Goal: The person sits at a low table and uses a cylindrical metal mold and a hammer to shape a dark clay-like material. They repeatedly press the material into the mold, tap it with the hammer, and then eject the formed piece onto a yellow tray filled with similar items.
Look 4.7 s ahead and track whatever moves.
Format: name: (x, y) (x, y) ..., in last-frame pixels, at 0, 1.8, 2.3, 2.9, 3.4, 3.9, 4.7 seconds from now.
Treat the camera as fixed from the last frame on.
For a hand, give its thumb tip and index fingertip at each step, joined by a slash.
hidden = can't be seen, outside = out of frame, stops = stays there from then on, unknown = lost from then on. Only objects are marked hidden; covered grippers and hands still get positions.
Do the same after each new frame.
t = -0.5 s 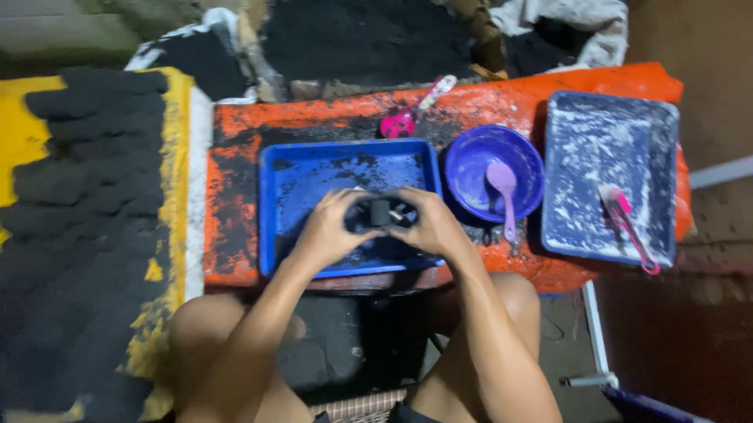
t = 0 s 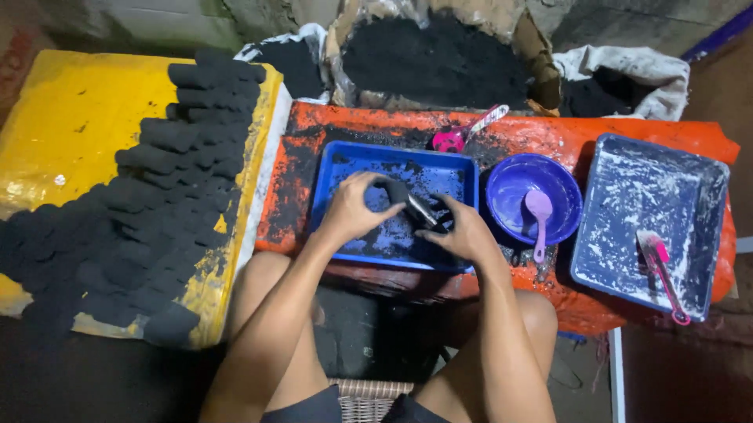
cylindrical metal mold: (419, 210) (415, 208) (411, 206) (409, 200) (380, 208) (373, 195) (373, 203)
black plunger rod: (442, 223) (440, 223) (436, 219) (421, 224) (410, 216) (415, 211) (442, 181)
dark molded briquette: (397, 190) hidden (24, 311) hidden hidden hidden hidden
right hand: (426, 235)/(431, 193) (427, 227)/(443, 205) (426, 227)/(443, 202) (417, 237)/(428, 235) (412, 234)/(420, 223) (426, 232)/(429, 234) (412, 231)/(394, 207)

